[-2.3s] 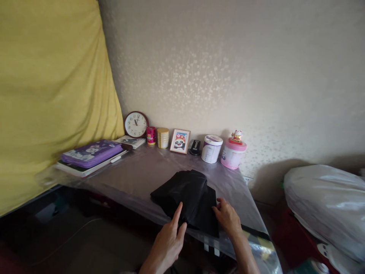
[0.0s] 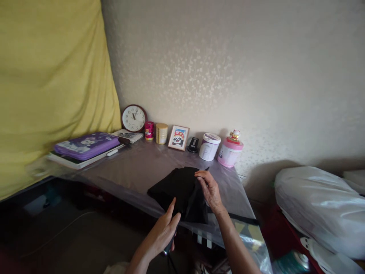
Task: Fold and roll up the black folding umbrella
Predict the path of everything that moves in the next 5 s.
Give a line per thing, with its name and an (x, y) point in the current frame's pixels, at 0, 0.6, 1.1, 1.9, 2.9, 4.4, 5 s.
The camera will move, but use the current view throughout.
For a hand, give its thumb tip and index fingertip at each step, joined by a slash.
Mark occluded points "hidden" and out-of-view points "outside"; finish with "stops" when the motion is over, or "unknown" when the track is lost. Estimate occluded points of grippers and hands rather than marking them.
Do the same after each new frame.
black folding umbrella: (180, 195) (176, 194) (177, 195) (180, 194) (182, 191) (202, 189) (198, 189)
left hand: (179, 211)/(174, 199) (181, 217)/(175, 201) (181, 223)/(180, 199) (181, 222)/(178, 199) (186, 223)/(184, 200) (219, 230)/(212, 238) (211, 231)/(203, 221)
right hand: (200, 178)/(195, 177) (177, 180)/(173, 180) (175, 183)/(172, 184) (193, 169)/(190, 166) (194, 190)/(193, 185) (215, 182)/(212, 178) (208, 184)/(217, 178)

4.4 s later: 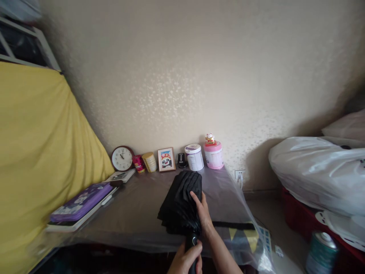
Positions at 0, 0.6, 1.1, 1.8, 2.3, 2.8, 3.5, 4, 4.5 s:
black folding umbrella: (184, 204) (183, 205) (184, 201) (187, 199) (190, 199) (195, 200) (196, 200) (197, 207) (196, 207)
left hand: (201, 240)/(203, 252) (202, 245)/(198, 237) (200, 246)/(189, 229) (201, 235)/(204, 244) (208, 241)/(207, 245) (202, 245)/(195, 230) (209, 240)/(209, 250) (200, 246)/(194, 237) (204, 248)/(207, 257)
right hand: (193, 192)/(196, 188) (187, 197)/(200, 185) (191, 194)/(200, 183) (198, 193)/(199, 185) (197, 192)/(206, 181) (197, 192)/(209, 180) (201, 192)/(205, 183) (195, 194)/(199, 188) (196, 193)/(195, 192)

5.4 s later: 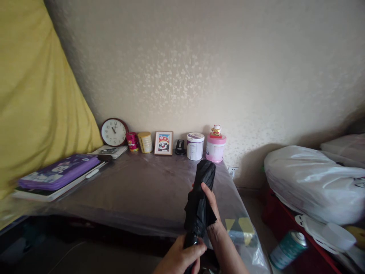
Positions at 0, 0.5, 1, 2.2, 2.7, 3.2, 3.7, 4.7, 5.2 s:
black folding umbrella: (199, 202) (196, 202) (197, 201) (190, 207) (189, 212) (188, 213) (187, 213) (182, 212) (183, 211)
left hand: (204, 241)/(204, 254) (195, 239)/(192, 230) (189, 230)/(180, 217) (198, 222)/(197, 215) (196, 222)/(195, 222) (195, 223)/(195, 221) (183, 221)/(190, 222) (179, 217)/(185, 222) (178, 218)/(184, 219)
right hand: (203, 183)/(196, 186) (200, 186)/(199, 184) (201, 184)/(201, 184) (194, 187)/(194, 184) (194, 187)/(192, 185) unknown

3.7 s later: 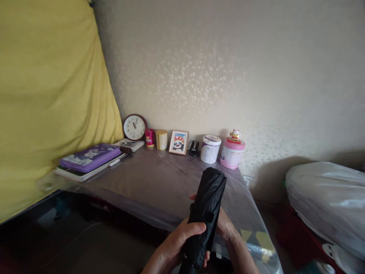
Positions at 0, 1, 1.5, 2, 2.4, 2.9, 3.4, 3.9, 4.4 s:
black folding umbrella: (203, 215) (199, 213) (200, 213) (197, 212) (192, 212) (187, 208) (184, 207) (179, 203) (187, 210)
left hand: (201, 223)/(205, 225) (197, 218)/(202, 224) (196, 219)/(201, 221) (195, 219)/(199, 221) (197, 220)/(198, 217) (193, 211)/(195, 209) (186, 206)/(188, 212) (181, 201)/(183, 207) (196, 215)/(193, 206)
right hand: (200, 204)/(195, 198) (196, 216)/(193, 213) (197, 211)/(196, 208) (199, 210)/(196, 211) (202, 209)/(201, 214) (205, 209)/(202, 212) (206, 207)/(202, 208) (206, 206)/(202, 209) (201, 209)/(196, 211)

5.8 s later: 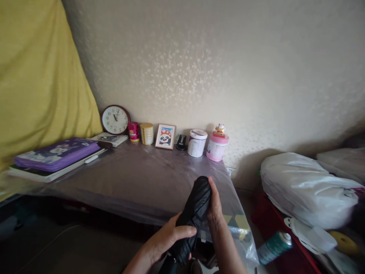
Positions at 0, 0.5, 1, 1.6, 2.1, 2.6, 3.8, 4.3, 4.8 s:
black folding umbrella: (190, 220) (191, 219) (176, 208) (186, 197) (184, 198) (184, 198) (179, 192) (181, 192) (184, 192)
left hand: (195, 228)/(195, 222) (198, 230)/(195, 219) (178, 200)/(184, 211) (179, 223)/(174, 193) (174, 222)/(181, 198) (174, 221)/(180, 198) (161, 206)/(152, 192) (150, 220)/(172, 193) unknown

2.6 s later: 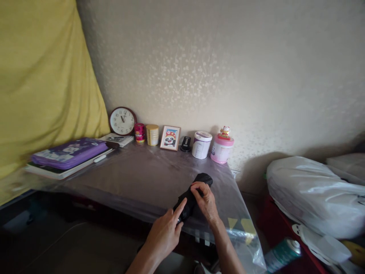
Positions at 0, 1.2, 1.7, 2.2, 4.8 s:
black folding umbrella: (189, 199) (184, 193) (186, 193) (189, 193) (192, 195)
left hand: (179, 222)/(185, 199) (167, 206)/(158, 193) (156, 220)/(178, 194) unknown
right hand: (194, 188)/(192, 190) (208, 186)/(205, 189) (211, 186)/(208, 188) (220, 185)/(216, 188) (218, 202)/(214, 201)

